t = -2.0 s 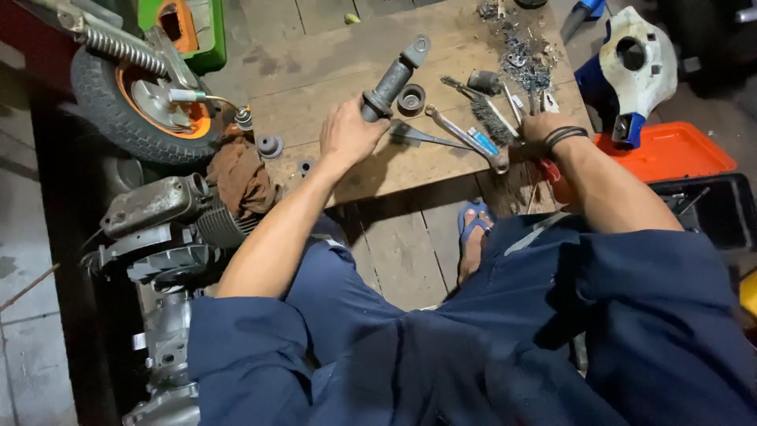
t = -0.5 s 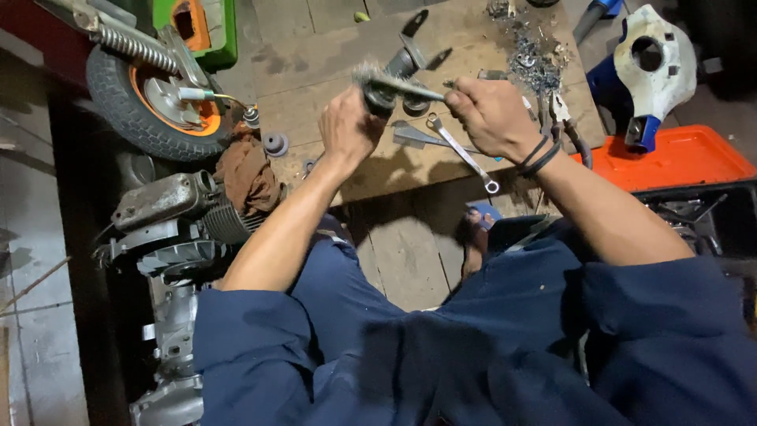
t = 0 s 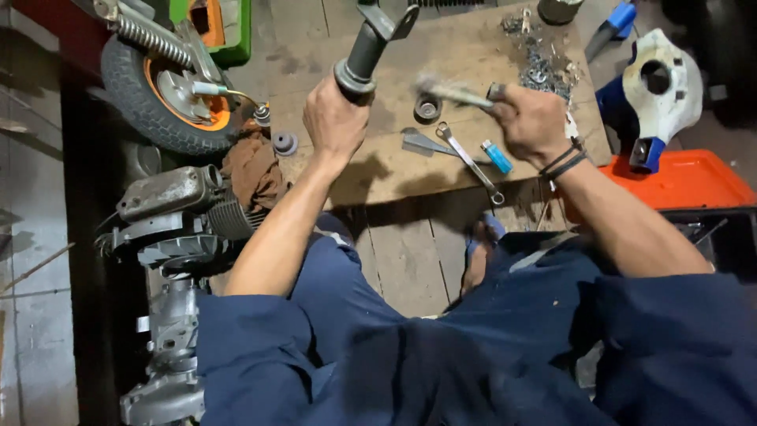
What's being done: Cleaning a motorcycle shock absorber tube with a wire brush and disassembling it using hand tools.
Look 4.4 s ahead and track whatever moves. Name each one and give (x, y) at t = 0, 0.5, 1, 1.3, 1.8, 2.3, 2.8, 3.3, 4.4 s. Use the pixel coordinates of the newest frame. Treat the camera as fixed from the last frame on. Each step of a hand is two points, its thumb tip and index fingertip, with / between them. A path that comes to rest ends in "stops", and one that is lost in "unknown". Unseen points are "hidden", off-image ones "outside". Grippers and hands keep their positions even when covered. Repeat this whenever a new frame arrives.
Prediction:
grey metal shock absorber tube: (358, 71) (349, 68) (362, 75) (382, 65) (384, 73) (387, 72) (388, 70) (390, 68) (373, 81)
white-handled wire brush: (459, 95) (452, 81) (433, 86) (390, 97) (384, 112) (394, 107) (383, 103) (391, 102) (420, 97)
left hand: (368, 87)/(351, 67) (362, 91)/(349, 88) (375, 93)/(369, 93) (391, 96)/(373, 129) (401, 105)/(389, 96) (393, 107)/(382, 97) (390, 116)/(395, 95) stops
right hand: (494, 103)/(497, 107) (482, 87)/(499, 102) (455, 92)/(482, 101) (435, 108)/(450, 104) (426, 116)/(447, 109) (435, 115)/(454, 107) (435, 115)/(451, 107) (443, 110)/(459, 101) (450, 99)/(471, 96)

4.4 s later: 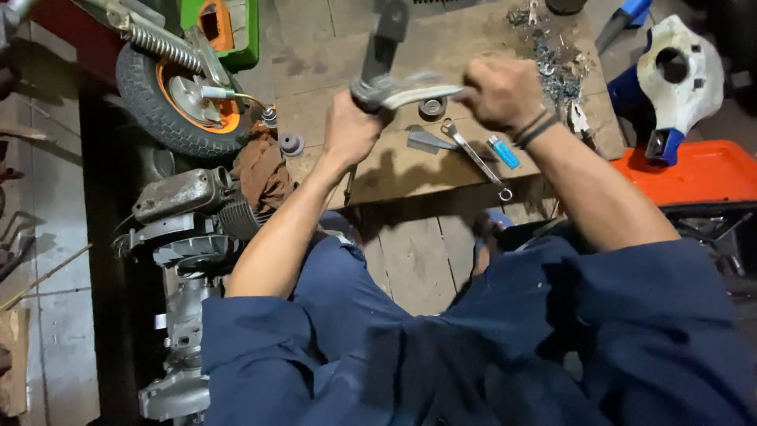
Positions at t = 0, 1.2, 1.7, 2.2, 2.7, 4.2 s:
grey metal shock absorber tube: (374, 77) (381, 74) (379, 60) (378, 62) (382, 57) (388, 68)
white-handled wire brush: (423, 91) (474, 66) (396, 88) (382, 95) (381, 90) (400, 107)
left hand: (395, 108)/(391, 92) (394, 96)/(384, 84) (380, 94)/(377, 109) (387, 103)/(371, 102) (389, 107)/(377, 116) (393, 116)/(384, 97)
right hand: (452, 92)/(475, 89) (506, 80)/(518, 76) (439, 97)/(457, 103) (425, 99)/(446, 97) (432, 102)/(453, 96) (444, 98)/(471, 99)

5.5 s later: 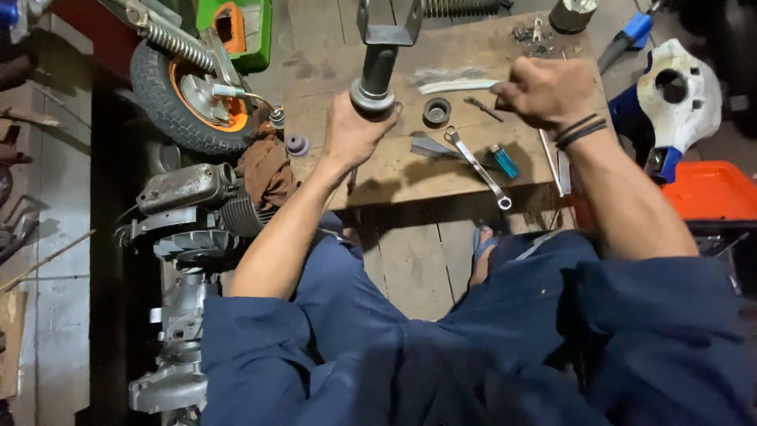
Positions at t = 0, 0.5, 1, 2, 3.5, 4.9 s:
grey metal shock absorber tube: (374, 83) (369, 87) (391, 83) (374, 79) (378, 60) (367, 59)
white-handled wire brush: (459, 83) (450, 89) (451, 88) (451, 75) (444, 56) (453, 62)
left hand: (401, 112)/(387, 103) (396, 110)/(380, 106) (403, 120)/(394, 99) (393, 111)/(381, 98) (394, 84)/(377, 61) (376, 104)/(366, 99)
right hand: (489, 80)/(518, 89) (480, 88)/(512, 92) (494, 102)/(500, 101) (480, 82)/(505, 91) (487, 81)/(487, 95) (489, 75)/(512, 85)

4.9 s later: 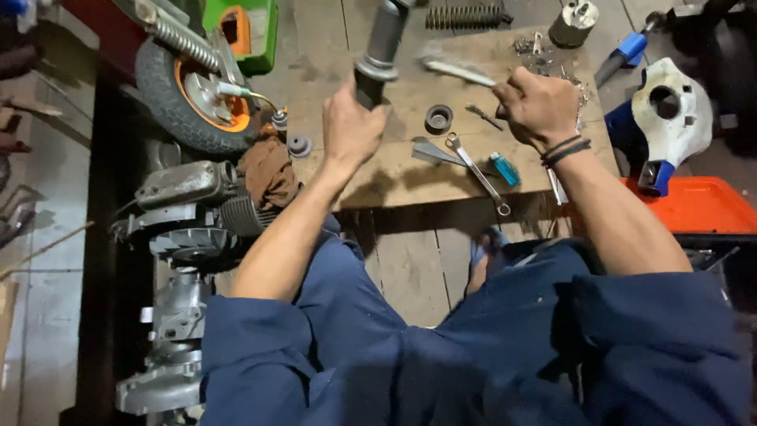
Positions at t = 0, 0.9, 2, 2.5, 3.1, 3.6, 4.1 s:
grey metal shock absorber tube: (377, 62) (411, 68) (464, 31) (478, 29) (439, 34) (426, 53) (426, 54)
white-handled wire brush: (459, 70) (461, 92) (483, 68) (499, 69) (473, 69) (480, 67) (490, 67)
left hand: (384, 105)/(374, 100) (412, 109)/(401, 68) (455, 91)/(446, 77) (460, 96)/(448, 84) (441, 93)/(429, 96) (436, 91)/(428, 92) (438, 91)/(420, 88)
right hand: (494, 84)/(515, 95) (496, 100)/(517, 104) (520, 82)/(539, 86) (550, 84)/(558, 88) (516, 91)/(533, 79) (531, 75)/(541, 82) (532, 73)/(541, 79)

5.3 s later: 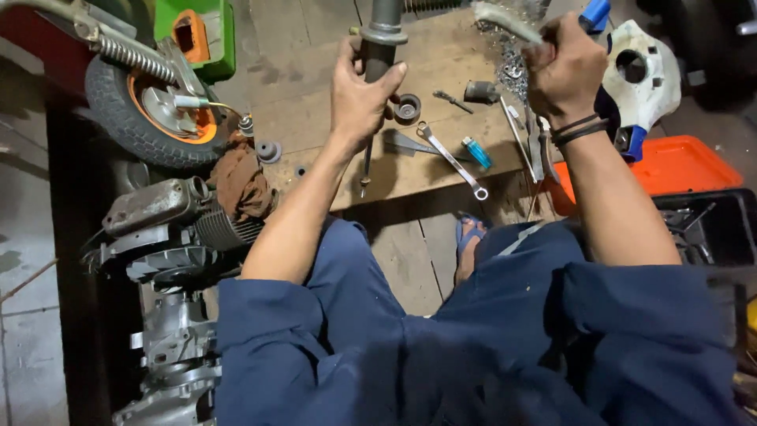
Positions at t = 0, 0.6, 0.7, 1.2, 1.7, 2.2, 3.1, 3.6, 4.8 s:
grey metal shock absorber tube: (382, 41) (390, 61) (382, 58) (381, 60) (375, 62) (380, 46) (362, 54) (344, 39) (375, 29)
white-handled wire brush: (509, 24) (393, 49) (393, 40) (387, 42) (401, 47) (402, 59) (446, 42) (443, 32) (379, 67)
left hand: (403, 68)/(371, 48) (398, 80)/(379, 49) (393, 71)/(371, 46) (389, 77)/(370, 48) (395, 72)/(372, 43) (393, 80)/(376, 54) (379, 85)/(360, 63) (365, 75)/(352, 73) (376, 91)/(364, 90)
right hand: (533, 49)/(543, 39) (444, 67)/(464, 76) (440, 62)/(462, 77) (436, 60)/(452, 70) (449, 66)/(457, 68) (451, 75)/(457, 73) (482, 55)/(485, 61) (469, 60)/(496, 63) (427, 79)/(445, 69)

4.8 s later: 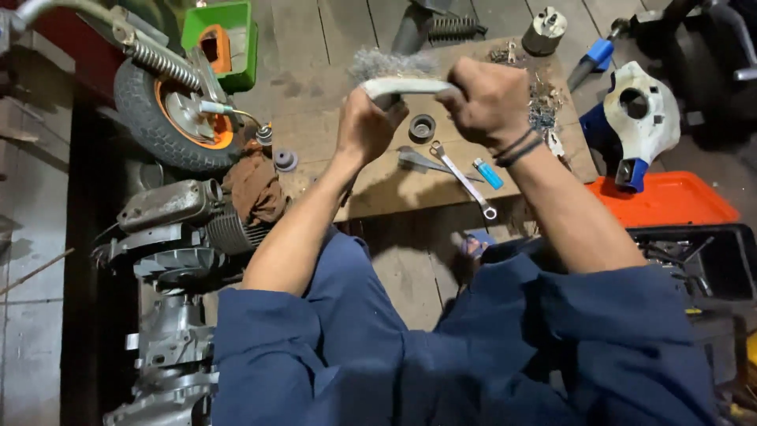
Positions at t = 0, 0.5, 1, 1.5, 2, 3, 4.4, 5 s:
grey metal shock absorber tube: (405, 47) (408, 40) (396, 44) (396, 46) (396, 51) (390, 70) (386, 72) (378, 69)
white-handled wire brush: (406, 82) (405, 75) (410, 83) (418, 81) (426, 82) (435, 87) (450, 68) (407, 68)
left hand: (400, 104)/(388, 103) (398, 102)/(392, 94) (397, 101)/(393, 94) (399, 103)/(393, 97) (399, 101)/(395, 93) (400, 107)/(393, 96) (396, 105)/(366, 75) (386, 100)/(379, 88)
right hand: (452, 95)/(467, 88) (441, 93)/(458, 88) (445, 97)/(462, 94) (452, 99)/(467, 100) (454, 95)/(470, 95) (460, 99)/(476, 101) (481, 88)/(492, 101) (444, 85)/(459, 95)

